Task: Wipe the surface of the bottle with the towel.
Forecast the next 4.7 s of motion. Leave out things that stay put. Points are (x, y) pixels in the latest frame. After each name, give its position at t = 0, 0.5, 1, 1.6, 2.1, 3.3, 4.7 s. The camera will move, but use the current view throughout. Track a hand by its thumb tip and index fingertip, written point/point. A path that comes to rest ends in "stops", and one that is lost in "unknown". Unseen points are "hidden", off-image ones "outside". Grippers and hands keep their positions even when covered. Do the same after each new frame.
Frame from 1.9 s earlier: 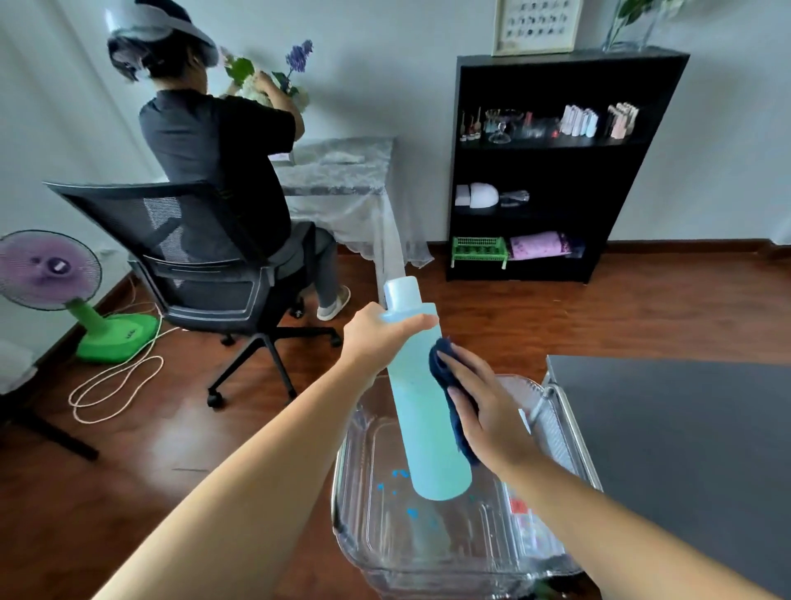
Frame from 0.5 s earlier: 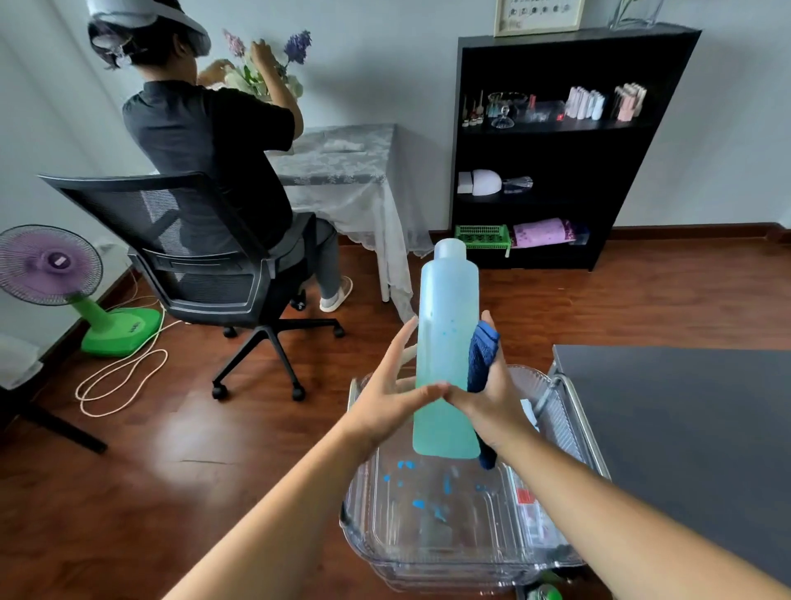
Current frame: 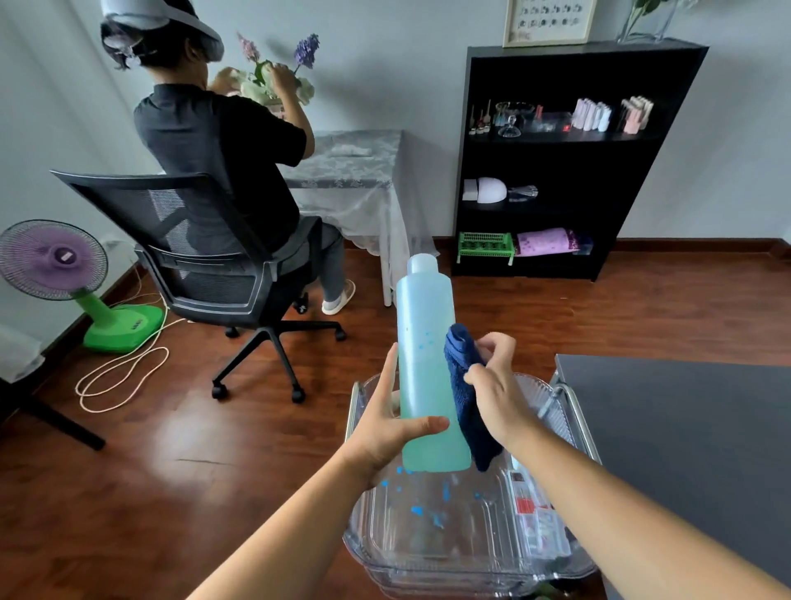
translucent bottle of blue-green liquid: (429, 367) (428, 374) (426, 371) (447, 361) (451, 367) (465, 348) (459, 372)
dark blue towel: (470, 396) (434, 299) (421, 335) (484, 372) (480, 354) (497, 335) (480, 348)
left hand: (449, 427)/(410, 341) (450, 420)/(423, 343) (443, 422)/(418, 343) (454, 420)/(443, 339) (455, 402)/(454, 352) (479, 383)/(456, 314) (481, 368)/(460, 314)
right hand: (466, 370)/(470, 344) (443, 328)/(420, 308) (422, 372)/(397, 368) (476, 337)/(477, 308) (473, 323)/(470, 289) (483, 300)/(483, 270) (480, 320)/(477, 279)

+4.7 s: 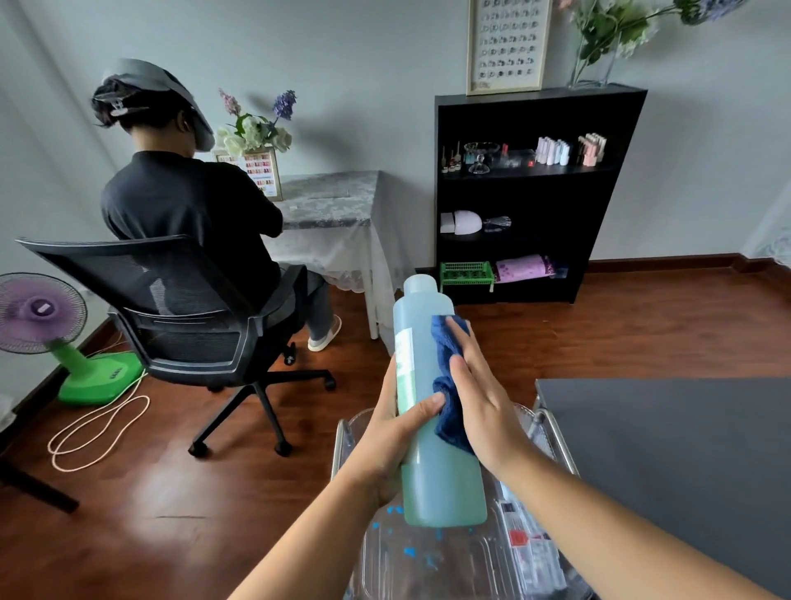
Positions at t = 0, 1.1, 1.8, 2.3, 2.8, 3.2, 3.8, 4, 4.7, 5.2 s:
translucent bottle of blue-green liquid: (434, 406) (410, 399) (424, 393) (432, 390) (441, 402) (421, 398) (435, 397) (440, 406) (397, 373) (438, 434)
dark blue towel: (451, 381) (432, 460) (440, 448) (448, 395) (437, 328) (433, 425) (445, 364) (438, 381) (444, 465) (470, 377)
left hand: (453, 401)/(432, 349) (406, 366)/(412, 361) (407, 355)/(422, 366) (433, 365)/(419, 325) (448, 385)/(447, 362) (426, 374)/(441, 376) (427, 369)/(444, 371) (428, 367)/(454, 373) (413, 365)/(392, 342) (462, 437)/(436, 384)
right hand: (450, 354)/(445, 316) (420, 431)/(421, 378) (430, 415)/(440, 366) (438, 357)/(442, 312) (425, 291)/(421, 260) (418, 397)/(416, 346) (433, 336)/(441, 294) (425, 355)/(440, 308) (442, 416)/(427, 397) (467, 337)/(449, 337)

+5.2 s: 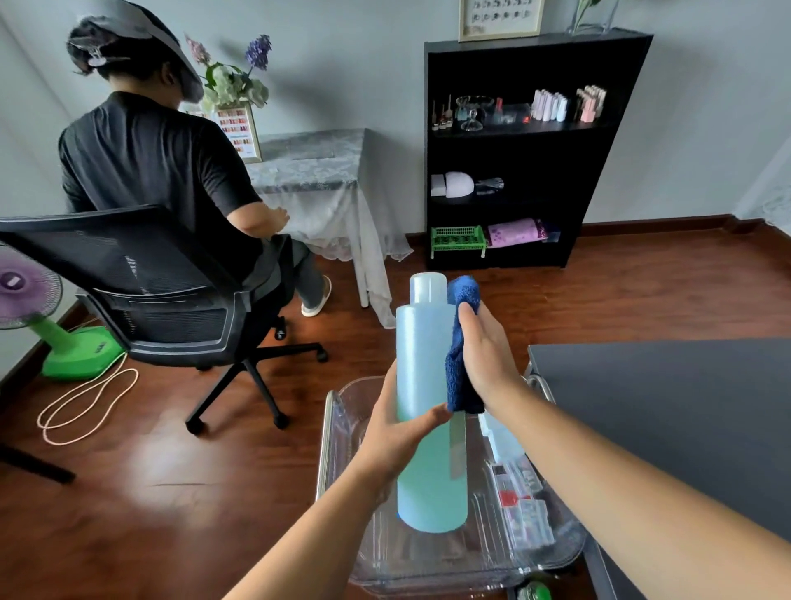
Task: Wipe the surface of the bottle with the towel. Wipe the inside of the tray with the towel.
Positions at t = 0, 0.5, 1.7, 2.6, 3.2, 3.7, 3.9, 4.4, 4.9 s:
translucent bottle of blue-green liquid: (430, 406) (413, 385) (410, 393) stops
dark blue towel: (463, 346) (472, 407) (469, 471) (405, 505) (419, 529) (402, 533) (393, 510) (395, 537) (392, 535)
left hand: (455, 408)/(427, 354) (440, 414)/(408, 369) (399, 441)/(379, 397) (346, 433)/(329, 388) (336, 435)/(325, 388) (326, 440)/(325, 389) stops
right hand: (460, 304)/(441, 305) (484, 365)/(469, 372) (468, 439)/(466, 459) (414, 529)/(391, 502) (423, 542)/(405, 529) (410, 546)/(396, 545) (380, 507)/(373, 485) (401, 545)/(382, 548) (403, 545)/(380, 549)

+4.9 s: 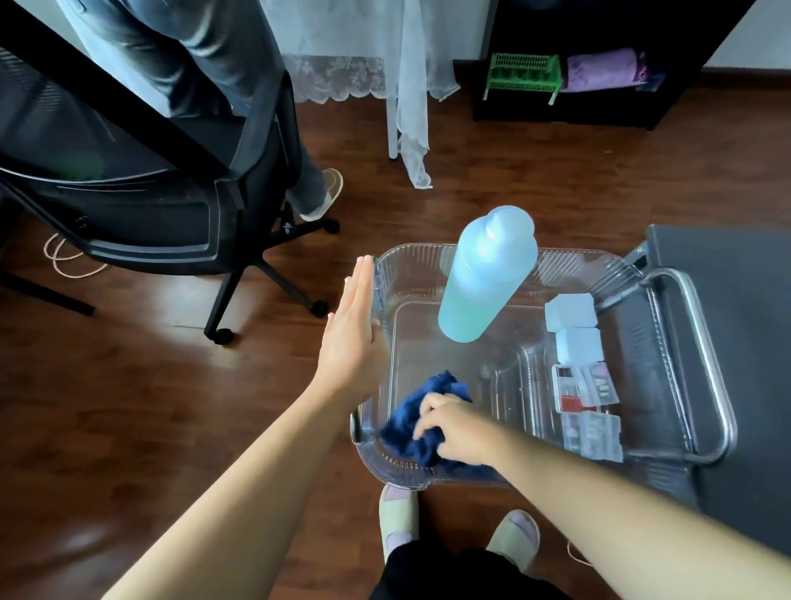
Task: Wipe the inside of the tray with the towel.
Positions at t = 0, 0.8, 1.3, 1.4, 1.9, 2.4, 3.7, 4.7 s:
translucent bottle of blue-green liquid: (487, 273) (487, 273) (489, 271) (490, 268) (442, 317) (431, 330) (456, 285) (453, 285)
dark blue towel: (429, 426) (497, 384) (503, 398) (500, 397) (483, 328) (470, 316) (515, 399) (505, 415)
left hand: (363, 328)/(364, 256) (365, 324)/(366, 251) (518, 315)/(470, 242) (522, 301)/(473, 235) (477, 350)/(433, 284) (473, 364)/(417, 303) (492, 316)/(438, 254) (478, 410)/(447, 384)
right hand: (442, 437)/(414, 437) (490, 380)/(474, 368) (496, 396)/(480, 374) (485, 399)/(470, 376) (463, 329)/(451, 323) (456, 339)/(439, 315) (518, 400)/(498, 388) (519, 398)/(498, 358)

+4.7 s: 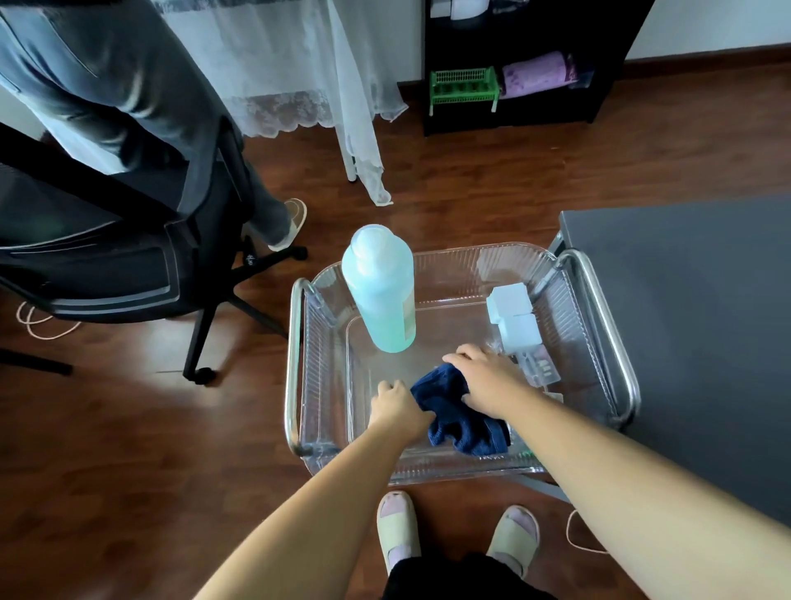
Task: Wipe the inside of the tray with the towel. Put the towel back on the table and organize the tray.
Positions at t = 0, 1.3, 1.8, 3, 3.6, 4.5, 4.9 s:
translucent bottle of blue-green liquid: (382, 289) (382, 289) (382, 289) (386, 289) (363, 285) (340, 289) (342, 291)
dark blue towel: (457, 409) outside (742, 395) stops
left hand: (431, 409)/(403, 388) (726, 413)/(691, 368) (694, 453)/(663, 371) (402, 299)/(352, 260) (356, 294)/(336, 237) (331, 308)/(315, 241) (338, 316)/(292, 242)
right hand: (471, 391)/(449, 356) (780, 372)/(768, 359) (715, 396)/(728, 340) (412, 295)/(384, 237) (352, 310)/(355, 248) (321, 325)/(345, 266) (344, 311)/(360, 231)

